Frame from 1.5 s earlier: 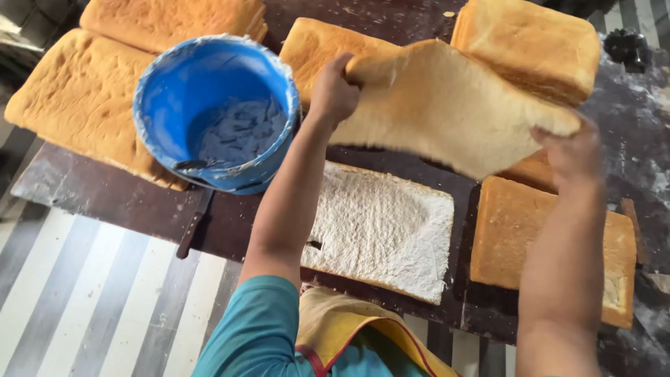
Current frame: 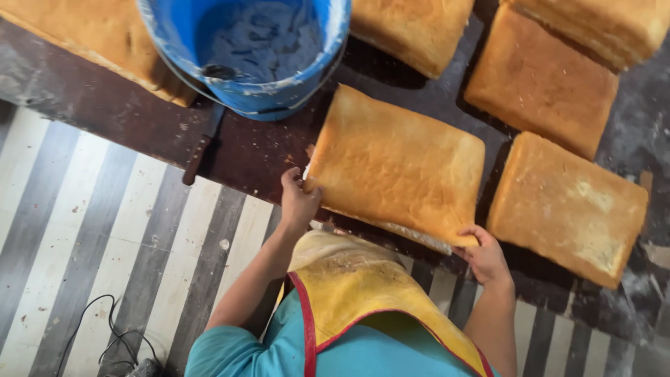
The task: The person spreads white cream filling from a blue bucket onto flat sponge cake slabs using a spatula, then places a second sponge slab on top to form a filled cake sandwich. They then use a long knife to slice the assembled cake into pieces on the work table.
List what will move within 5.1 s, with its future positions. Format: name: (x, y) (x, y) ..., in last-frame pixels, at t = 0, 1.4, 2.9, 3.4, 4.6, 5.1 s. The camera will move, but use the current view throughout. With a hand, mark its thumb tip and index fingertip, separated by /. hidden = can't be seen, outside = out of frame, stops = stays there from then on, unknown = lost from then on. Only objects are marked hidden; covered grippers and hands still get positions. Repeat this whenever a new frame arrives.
golden sponge slab: (398, 168) (409, 186) (397, 185) (396, 173) (398, 171) (399, 187)
left hand: (319, 188)/(296, 170) (313, 178)/(326, 158) (326, 168)/(318, 146) (339, 179)/(334, 145) (320, 174)/(321, 150) (336, 150)/(320, 127)
right hand: (461, 243)/(462, 233) (468, 262)/(476, 261) (456, 234)/(468, 228) (457, 230)/(470, 227) (455, 223)/(460, 239) (473, 187)/(487, 178)

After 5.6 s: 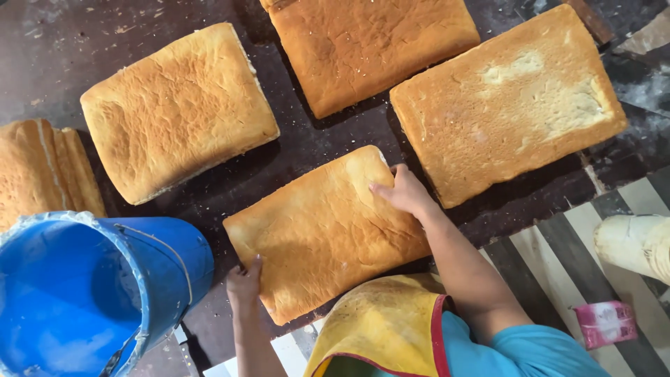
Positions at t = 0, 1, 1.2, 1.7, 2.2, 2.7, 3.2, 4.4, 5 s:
golden sponge slab: (327, 232) (395, 221) (540, 119) (537, 49) (555, 30) (559, 29) (548, 30) (542, 58) (493, 77)
left hand: (257, 257)/(246, 267) (304, 254)/(269, 220) (379, 196)/(348, 159) (433, 131)/(422, 131) (451, 119)/(427, 119) (466, 129)/(439, 122) (485, 147)/(453, 113) (465, 158)/(473, 135) (454, 76)/(425, 62)
right hand: (372, 186)/(394, 171) (447, 175)/(428, 136) (564, 86)/(538, 50) (602, 47)/(586, 51) (610, 44)/(602, 37) (629, 66)/(647, 48) (633, 75)/(651, 54) (496, 138)/(480, 128) (448, 154)/(450, 131)

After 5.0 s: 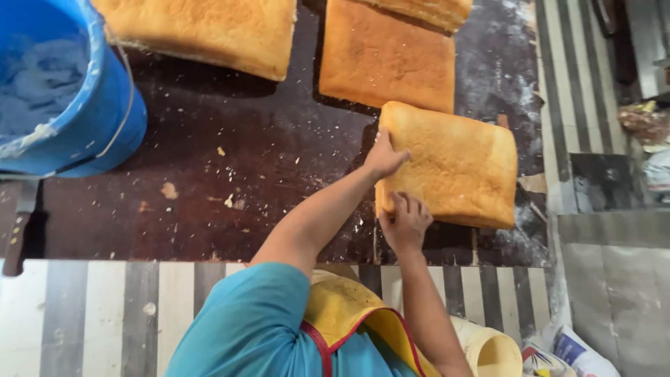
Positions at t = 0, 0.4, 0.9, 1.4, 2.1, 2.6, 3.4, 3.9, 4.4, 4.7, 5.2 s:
golden sponge slab: (448, 165) (454, 162) (472, 171) stops
sponge slab with dark brown crust: (387, 58) (387, 58) (411, 51) (431, 53) (319, 193) (310, 201) (335, 78) stops
pale cut sponge slab: hidden hidden hidden hidden hidden (300, 249) (322, 188) (321, 190) (313, 234) stops
blue plastic bucket: (61, 92) (61, 92) (61, 92) (61, 92) (61, 92) (61, 92) (61, 92) (61, 92) (61, 92) (160, 113) (162, 154)
long black-handled spatula: hidden hidden hidden hidden (71, 178) (71, 178) (71, 178) (71, 178) (96, 189) (109, 195) (129, 204)
left hand: (414, 154)/(397, 131) (405, 141)/(376, 113) (356, 76)/(335, 60) (385, 49)/(381, 41) (236, 225)/(217, 210) (253, 230)/(246, 211) (297, 196)/(288, 166) (255, 200)/(260, 205) (127, 238)/(94, 206) (108, 215)/(107, 207) (106, 242)/(110, 247)
right hand: (381, 212)/(393, 193) (395, 211)/(400, 201) (467, 104)/(488, 88) (481, 79)/(476, 68) (387, 238)/(396, 229) (375, 229)/(374, 214) (347, 192)/(360, 165) (351, 189)/(363, 161) (271, 150)/(259, 142) (241, 169)/(237, 139) (249, 224)/(244, 189)

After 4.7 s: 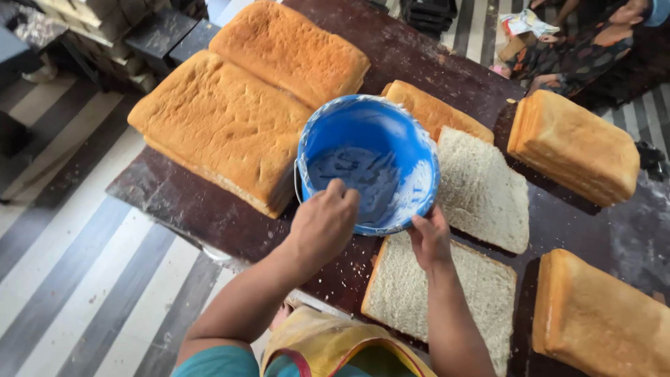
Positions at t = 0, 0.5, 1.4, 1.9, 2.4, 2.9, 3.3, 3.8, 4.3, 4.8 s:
blue plastic bucket: (366, 164) (359, 190) (356, 207) (360, 183) (356, 201) (360, 190) (353, 190) (360, 184) (354, 195) (352, 198)
long black-handled spatula: (333, 201) (337, 212) (328, 191) (363, 217) (331, 194) (351, 217) (316, 179) (317, 171) (317, 158) (386, 180)
left hand: (349, 209)/(350, 204) (324, 229)/(321, 234) (322, 216)/(319, 192) (335, 248)/(337, 236) (328, 222)/(327, 207) (317, 267)/(320, 247) (312, 203)/(308, 212) (306, 183)/(305, 186) (320, 161)/(316, 172) (398, 197)/(394, 203)
right hand: (415, 215)/(415, 195) (408, 258)/(413, 230) (419, 241)/(414, 215) (419, 227)/(418, 212) (424, 225)/(416, 208) (423, 223)/(419, 200) (415, 220)/(412, 200) (422, 214)/(421, 197) (421, 224)/(417, 196) (415, 230)/(413, 205)

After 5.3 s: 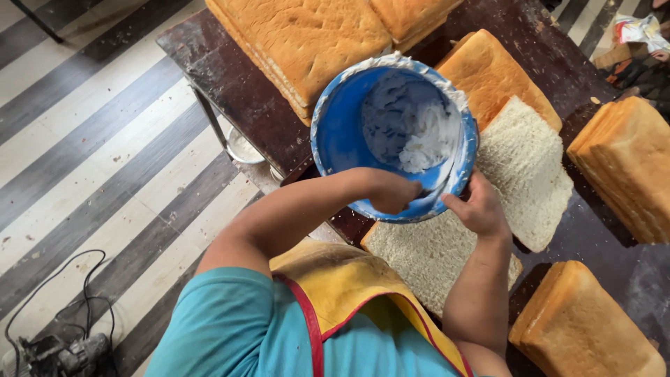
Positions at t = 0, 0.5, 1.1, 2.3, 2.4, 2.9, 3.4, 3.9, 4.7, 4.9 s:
blue plastic bucket: (394, 138) (398, 136) (388, 143) (433, 108) (442, 98) (452, 91) (452, 91) (452, 91) (452, 91) (450, 102)
long black-handled spatula: (438, 184) (382, 162) (371, 179) (418, 154) (420, 150) (463, 237) (397, 241) (416, 240) (363, 113) (358, 93)
left hand: (421, 199)/(410, 210) (350, 173)/(332, 175) (326, 204)/(319, 210) (347, 202)/(341, 207) (346, 199)/(342, 206) (381, 230)/(397, 215) (321, 214)/(344, 216) (370, 233)/(364, 230) (274, 182)/(284, 173) (282, 176)/(291, 165)
right hand: (444, 195)/(448, 166) (449, 192)/(454, 162) (440, 200)/(446, 170) (469, 177)/(470, 148) (472, 164)/(474, 143) (388, 260)/(383, 264) (399, 288)/(412, 286) (395, 282)/(415, 287) (481, 182)/(468, 180) (469, 164)/(476, 150)

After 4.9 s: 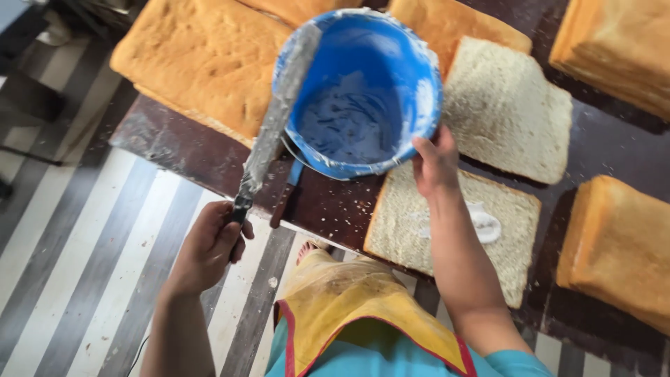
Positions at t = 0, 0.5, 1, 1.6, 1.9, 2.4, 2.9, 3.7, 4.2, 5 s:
blue plastic bucket: (358, 94) (326, 164) (329, 160) (336, 149) (366, 99) (359, 86) (359, 86) (340, 136) (331, 157) (376, 83)
long black-handled spatula: (274, 120) (306, 149) (353, 190) (366, 174) (350, 140) (408, 193) (370, 214) (307, 162) (360, 200) (384, 153)
left hand: (234, 229)/(241, 214) (284, 197)/(279, 175) (332, 235)/(328, 227) (343, 220)/(345, 224) (312, 227)/(312, 206) (331, 237)/(343, 216) (288, 236)/(303, 225) (255, 220)/(259, 198) (340, 252)/(334, 228) (329, 255)/(330, 217)
right hand: (415, 138)/(420, 118) (406, 182)/(407, 166) (407, 185)/(410, 167) (410, 177)/(414, 159) (426, 151)/(431, 128) (518, 187)/(515, 194) (523, 191)/(532, 189) (408, 194)/(412, 175) (404, 211)/(407, 190) (425, 134)/(429, 120)

